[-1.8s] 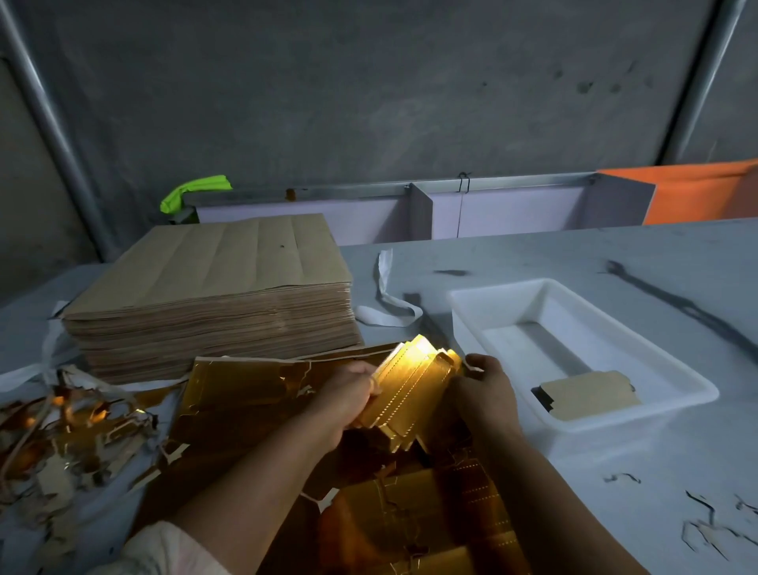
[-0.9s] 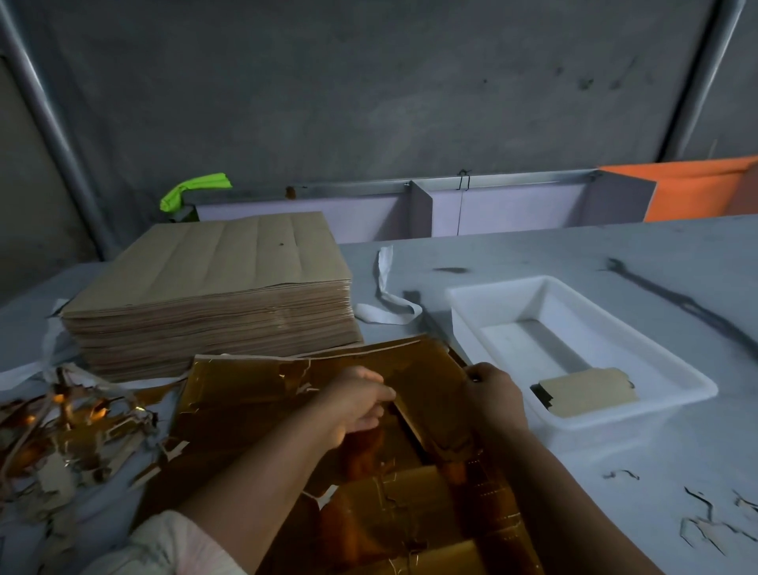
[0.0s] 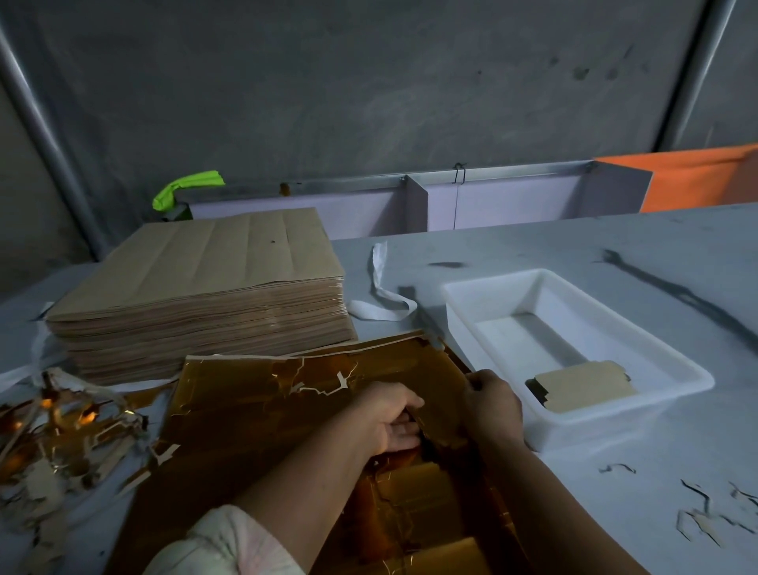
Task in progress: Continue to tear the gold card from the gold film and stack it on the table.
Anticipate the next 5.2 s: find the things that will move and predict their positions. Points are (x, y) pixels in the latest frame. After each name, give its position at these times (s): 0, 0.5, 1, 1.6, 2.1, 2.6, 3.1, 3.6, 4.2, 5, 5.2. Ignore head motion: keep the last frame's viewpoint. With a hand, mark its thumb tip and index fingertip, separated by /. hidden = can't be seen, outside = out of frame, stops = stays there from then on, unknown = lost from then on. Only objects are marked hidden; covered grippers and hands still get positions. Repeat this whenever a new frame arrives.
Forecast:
small stack of gold cards: (436, 403) (419, 381) (388, 371) (389, 378) (388, 376) (398, 379) stops
left hand: (423, 408)/(420, 403) (416, 402)/(412, 391) (375, 383)/(370, 372) (383, 390)/(366, 378) (389, 381)/(363, 365) (363, 349)/(380, 357) (369, 362)/(385, 364) (370, 357)/(390, 365) (369, 355)/(356, 319) (372, 353)/(369, 328) (361, 360)/(384, 356)
right hand: (471, 380)/(462, 375) (451, 367)/(445, 365) (416, 379)/(408, 374) (397, 397)/(392, 380) (410, 359)/(406, 364) (422, 370)/(409, 371) (419, 373)/(405, 372) (415, 378)/(400, 374) (420, 376)/(400, 369) (423, 369)/(402, 360) (418, 371)/(402, 361)

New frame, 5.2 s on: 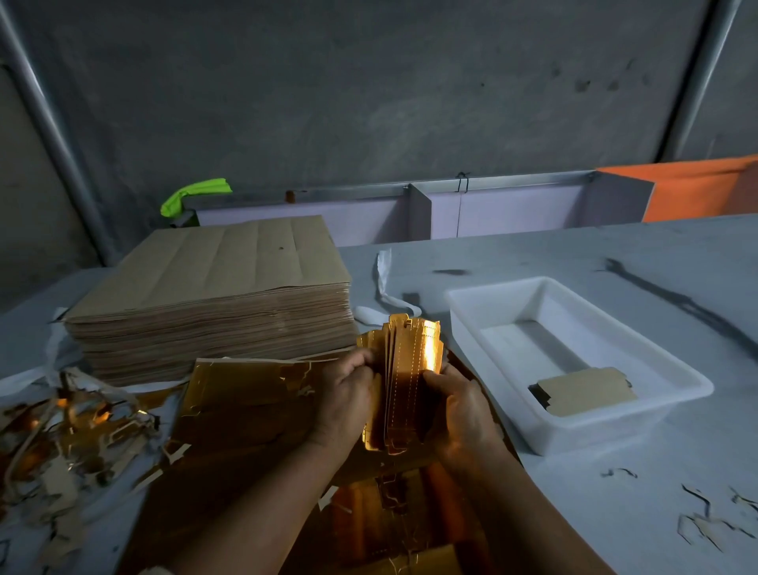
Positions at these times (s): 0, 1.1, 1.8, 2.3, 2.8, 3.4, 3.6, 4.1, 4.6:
small stack of gold cards: (403, 382) (377, 369) (373, 356) (383, 358) (369, 373) (370, 382) (371, 384) (409, 356) (410, 352)
left hand: (369, 363)/(391, 359) (356, 361)/(368, 353) (335, 370)/(314, 338) (365, 385)/(349, 363) (361, 382)/(351, 368) (370, 371)/(359, 370) (371, 366)/(358, 369) (391, 413)/(388, 395) (386, 411)/(390, 390)
right hand: (423, 375)/(408, 365) (415, 348)/(406, 347) (425, 369)/(428, 364) (421, 373)/(416, 378) (425, 360)/(419, 370) (416, 366)/(404, 374) (406, 382)/(393, 377) (440, 377)/(425, 366) (435, 380)/(425, 363)

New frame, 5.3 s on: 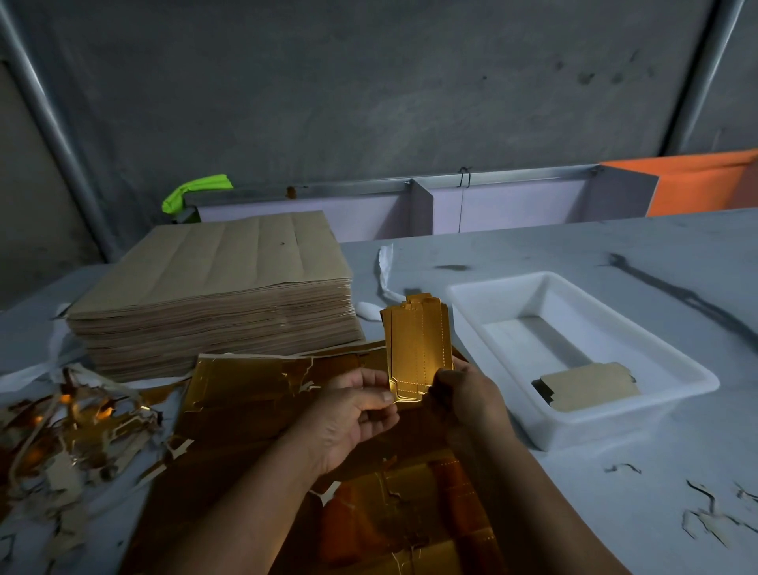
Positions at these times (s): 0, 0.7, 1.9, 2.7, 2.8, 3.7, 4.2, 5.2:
small stack of gold cards: (418, 347) (422, 341) (430, 403) stops
bunch of perforated gold card blanks: hidden hidden (379, 517) (379, 517) (379, 517) (385, 544) (370, 540) (355, 441)
left hand: (393, 402)/(394, 382) (373, 403)/(387, 392) (333, 406)/(343, 389) (375, 528)/(374, 509) (380, 573)/(381, 536) (372, 566)/(371, 548) (397, 513)/(400, 499) (312, 408)/(275, 361)
right hand: (439, 374)/(433, 358) (445, 368)/(439, 356) (466, 400)/(460, 370) (376, 452)/(363, 446) (382, 451)/(368, 448) (429, 500)/(419, 509) (386, 497)/(391, 506) (438, 425)/(436, 429)

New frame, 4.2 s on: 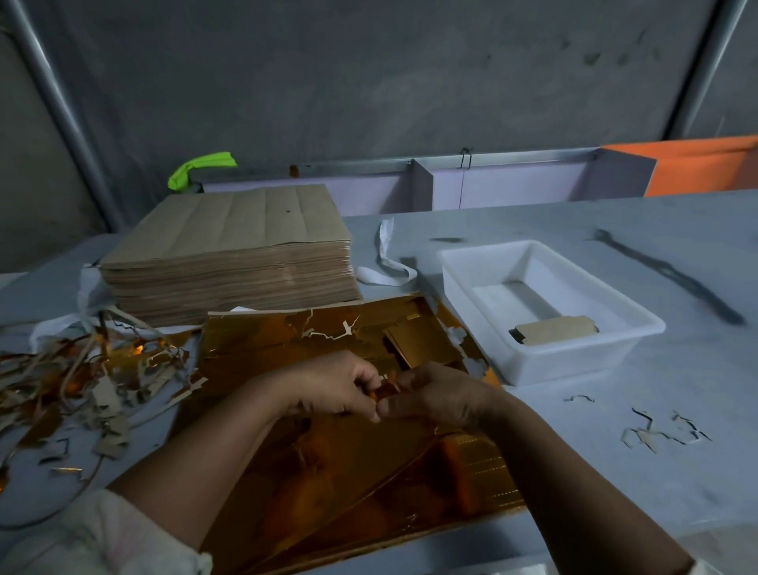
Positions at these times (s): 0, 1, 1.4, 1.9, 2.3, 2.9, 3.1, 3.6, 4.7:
bunch of perforated gold card blanks: (361, 433) (351, 368) (356, 349) (341, 350) (315, 327) (309, 326) (310, 331) (318, 333) (322, 336)
left hand: (383, 417)/(387, 406) (315, 341)/(284, 302) (283, 315)/(252, 335) (294, 332)/(280, 322) (265, 318)/(255, 316) (274, 319)/(266, 316) (270, 321)/(262, 317) (274, 319)/(258, 311) (260, 328)/(249, 323)
right hand: (375, 402)/(379, 411) (422, 358)/(421, 363) (429, 353)/(427, 361) (431, 348)/(422, 369) (419, 364)/(416, 384) (417, 330)/(414, 340) (410, 347)/(405, 365) (417, 363)/(407, 373) (428, 366)/(420, 366)

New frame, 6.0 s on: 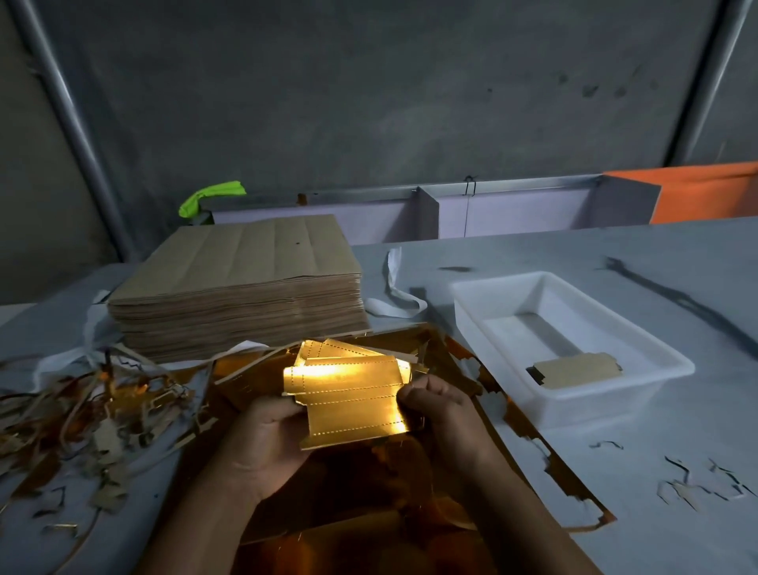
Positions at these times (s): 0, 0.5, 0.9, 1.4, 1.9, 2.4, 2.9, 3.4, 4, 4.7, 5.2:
bunch of perforated gold card blanks: (349, 397) (348, 416) (349, 419) (351, 428) (362, 413) (365, 414) (351, 439) (344, 454) (338, 427) (341, 422) (343, 418)
left hand: (313, 401)/(327, 385) (271, 330)/(333, 364) (288, 331)/(332, 365) (307, 357)/(330, 370) (304, 373)/(323, 373) (307, 382)/(322, 382) (311, 392)/(315, 393) (326, 384)/(320, 387) (313, 372)/(296, 385) (293, 372)/(291, 388) (294, 368)/(293, 396)
right hand: (400, 394)/(399, 405) (398, 399)/(399, 412) (401, 399)/(402, 413) (404, 402)/(409, 416) (432, 397)/(428, 406) (441, 400)/(430, 408) (410, 417)/(411, 413) (401, 428)/(391, 431) (391, 444)/(393, 445) (403, 433)/(403, 435) (399, 429)/(402, 432)

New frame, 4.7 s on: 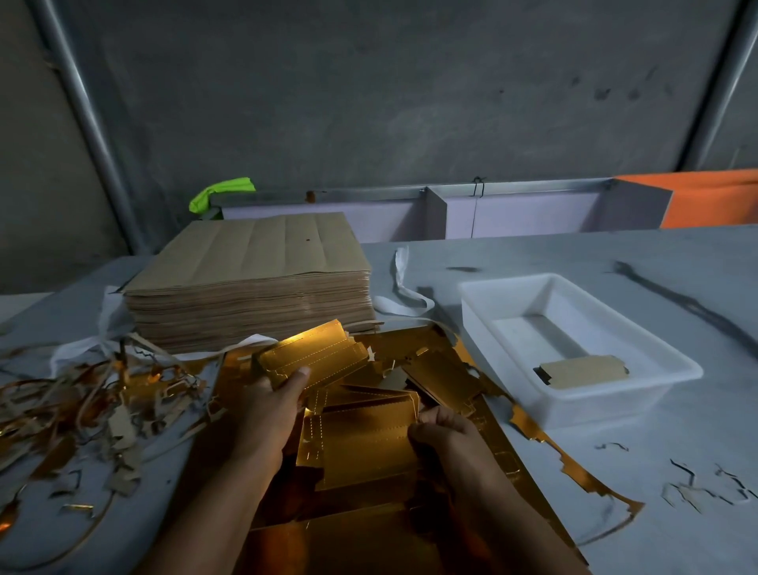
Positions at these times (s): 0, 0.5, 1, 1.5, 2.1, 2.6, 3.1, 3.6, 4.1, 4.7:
bunch of perforated gold card blanks: (349, 415) (352, 411) (358, 386) (361, 383) (387, 369) (378, 381) (357, 417) (336, 431) (332, 430) (320, 407)
left hand: (303, 365)/(301, 381) (305, 361)/(303, 389) (295, 361)/(297, 379) (299, 367)/(296, 378) (311, 377)/(307, 392) (326, 398)/(323, 411) (321, 415)/(329, 428) (333, 439)/(312, 415) (328, 435)/(310, 411) (307, 405)/(293, 397)
right hand: (410, 428)/(410, 429) (406, 424)/(410, 427) (423, 415)/(420, 419) (435, 406)/(426, 420) (461, 410)/(455, 409) (443, 399)/(436, 409) (405, 419)/(405, 423) (392, 410)/(394, 425) (411, 394)/(410, 381) (436, 384)/(430, 394)

